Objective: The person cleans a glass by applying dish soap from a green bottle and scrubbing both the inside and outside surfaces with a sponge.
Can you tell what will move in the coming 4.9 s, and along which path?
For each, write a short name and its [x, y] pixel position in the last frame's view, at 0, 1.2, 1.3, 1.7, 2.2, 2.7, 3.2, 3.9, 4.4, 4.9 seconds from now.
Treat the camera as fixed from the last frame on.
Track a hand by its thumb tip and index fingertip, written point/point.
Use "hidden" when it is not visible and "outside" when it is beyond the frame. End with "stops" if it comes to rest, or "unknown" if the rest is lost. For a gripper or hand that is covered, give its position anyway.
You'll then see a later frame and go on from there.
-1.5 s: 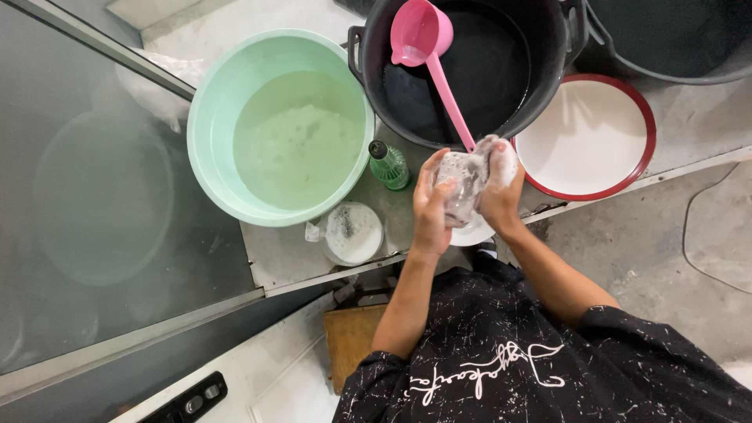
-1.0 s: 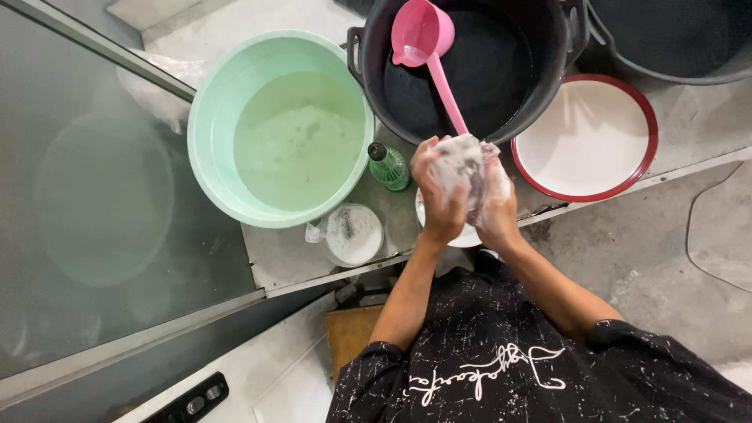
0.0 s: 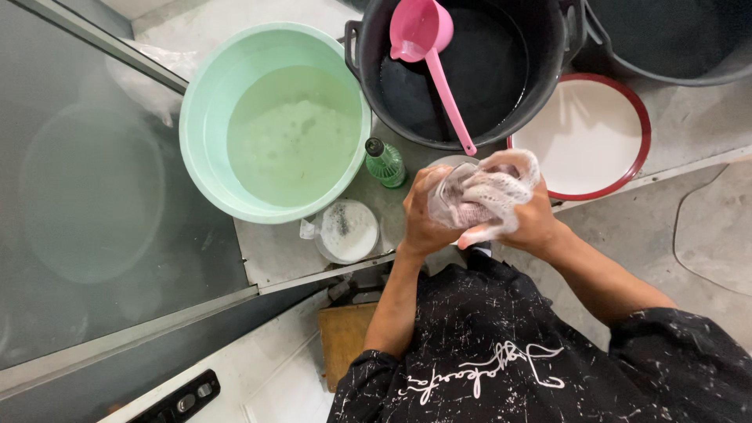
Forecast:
clear square-rimmed drinking glass: [456, 197] [470, 210] [474, 211] [472, 223] [474, 204] [457, 202] [455, 199] [457, 196] [455, 194] [448, 192]
flat brown soapy sponge: [484, 200] [497, 205] [490, 204] [483, 223] [482, 204] [465, 205] [465, 201] [465, 201] [465, 200] [458, 197]
left hand: [488, 217]/[444, 172] [479, 237]/[471, 177] [482, 240]/[478, 181] [482, 246]/[484, 197] [466, 202]/[490, 184] [406, 176]/[442, 173] [405, 185]/[436, 176] [456, 182]/[446, 166] [455, 181]/[440, 153] [445, 175]/[428, 161]
right hand: [458, 247]/[470, 193] [489, 214]/[474, 194] [507, 228]/[487, 212] [492, 239]/[466, 234] [472, 206]/[457, 194] [456, 227]/[436, 204] [460, 222]/[437, 199] [472, 248]/[439, 210] [467, 231]/[445, 186] [459, 237]/[434, 201]

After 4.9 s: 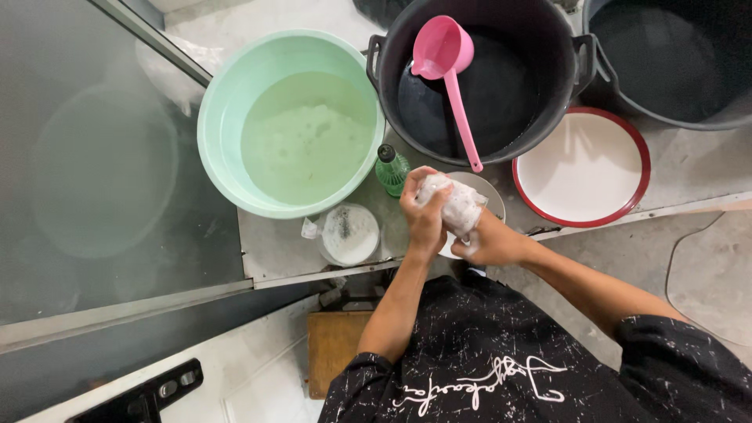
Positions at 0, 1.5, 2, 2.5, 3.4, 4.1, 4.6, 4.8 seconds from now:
clear square-rimmed drinking glass: [450, 203] [411, 221] [391, 229] [334, 251] [333, 235] [336, 227] [350, 210] [338, 210]
flat brown soapy sponge: [459, 209] [477, 184] stops
small dark scouring pad: [342, 223] [342, 223] [342, 223] [342, 223] [363, 210] [329, 228] [326, 218] [307, 223]
left hand: [449, 187]/[434, 171] [374, 198]/[396, 186] [352, 213]/[384, 205] [301, 253]/[320, 235] [303, 238]/[324, 219] [302, 243]/[311, 220] [328, 210]/[322, 201] [344, 204]/[312, 206]
right hand: [456, 248]/[435, 211] [485, 184]/[489, 179] [461, 195]/[462, 179] [374, 220]/[366, 213] [374, 211]/[375, 196] [356, 233]/[345, 223] [365, 225]/[357, 209] [357, 228]/[344, 218]

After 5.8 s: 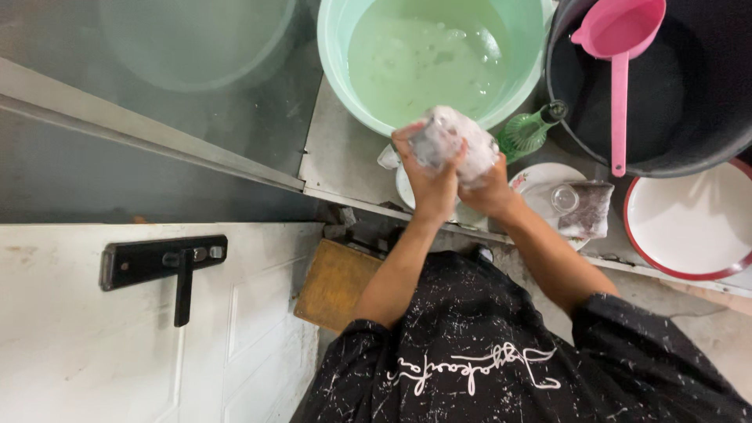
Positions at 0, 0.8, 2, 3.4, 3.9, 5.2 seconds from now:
clear square-rimmed drinking glass: [455, 143] [439, 129] [429, 129] [461, 159] [459, 171] [448, 134]
small dark scouring pad: [432, 142] [426, 122] [413, 126] [459, 163] [457, 176] [444, 137]
left hand: [463, 145]/[424, 122] [454, 122]/[419, 96] [444, 132]/[410, 98] [487, 201]/[470, 134] [470, 213]/[469, 143] [469, 142]/[439, 101]
right hand: [454, 169]/[451, 141] [440, 153]/[424, 134] [444, 179]/[434, 143] [493, 184]/[460, 130] [483, 185]/[460, 148] [464, 193]/[442, 121]

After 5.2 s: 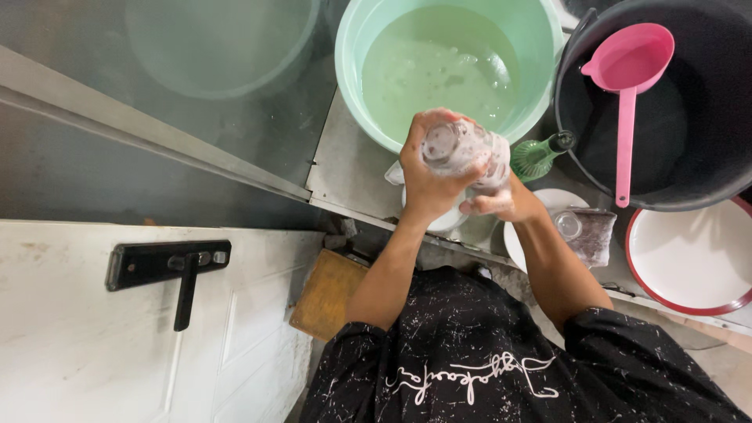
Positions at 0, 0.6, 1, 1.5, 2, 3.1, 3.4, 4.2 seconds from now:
small dark scouring pad: [458, 155] [471, 155] [458, 162] [463, 162] [466, 160] [463, 157] [466, 159] [489, 178]
left hand: [483, 162]/[456, 121] [457, 167]/[458, 110] [480, 166]/[463, 120] [491, 161]/[462, 120] [493, 160]/[464, 120] [487, 165]/[468, 118] [487, 166]/[468, 122] [493, 168]/[468, 119]
right hand: [474, 210]/[455, 140] [482, 184]/[468, 120] [483, 200]/[459, 126] [480, 208]/[456, 138] [488, 204]/[465, 120] [474, 212]/[452, 147] [486, 208]/[459, 141] [476, 212]/[454, 144]

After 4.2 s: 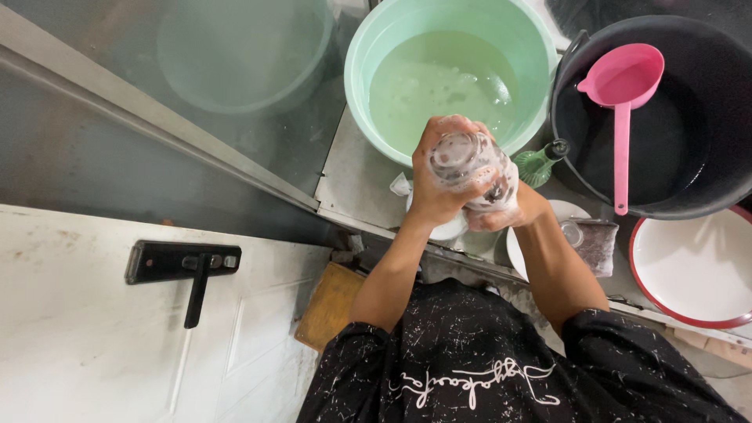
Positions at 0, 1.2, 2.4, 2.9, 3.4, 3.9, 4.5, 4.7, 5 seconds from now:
clear square-rimmed drinking glass: [471, 167] [486, 175] [496, 177] [485, 169] [494, 177] [486, 165] [493, 166] [506, 169] [483, 159]
small dark scouring pad: [489, 188] [496, 192] [496, 184] [483, 175] [492, 181] [483, 171] [487, 173] [505, 172] [478, 157]
left hand: [491, 176]/[467, 130] [506, 181]/[487, 138] [518, 194]/[507, 143] [505, 177]/[489, 137] [509, 191]/[506, 142] [513, 174]/[479, 119] [525, 174]/[487, 127] [540, 184]/[504, 124] [511, 163]/[477, 116]
right hand: [477, 220]/[455, 157] [509, 222]/[472, 152] [515, 206]/[495, 141] [502, 218]/[477, 148] [537, 192]/[523, 132] [488, 217]/[468, 147] [500, 213]/[473, 135] [521, 194]/[499, 130] [488, 221]/[463, 160]

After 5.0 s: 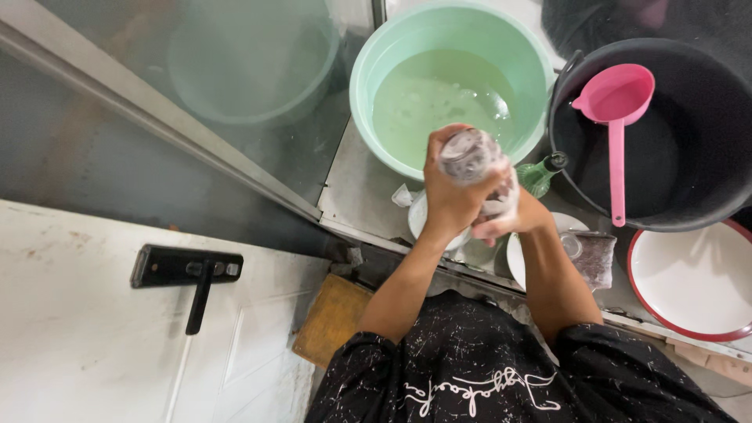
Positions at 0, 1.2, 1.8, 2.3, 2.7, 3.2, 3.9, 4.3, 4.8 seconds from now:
clear square-rimmed drinking glass: [477, 168] [488, 182] [455, 169] [466, 171] [473, 176] [465, 176] [478, 178] [489, 176] [482, 150]
small dark scouring pad: [472, 168] [482, 185] [447, 165] [459, 167] [467, 175] [458, 177] [464, 183] [472, 190] [470, 168]
left hand: [504, 172]/[471, 128] [508, 195]/[481, 140] [474, 159]/[444, 132] [494, 165]/[462, 133] [495, 178]/[476, 137] [487, 174]/[455, 130] [505, 189]/[471, 132] [513, 192]/[486, 132] [507, 163]/[478, 113]
right hand: [483, 229]/[459, 171] [487, 221]/[472, 159] [449, 206]/[437, 168] [471, 227]/[445, 164] [473, 222]/[453, 153] [469, 228]/[445, 170] [498, 209]/[464, 165] [508, 215]/[474, 162] [522, 178]/[475, 147]

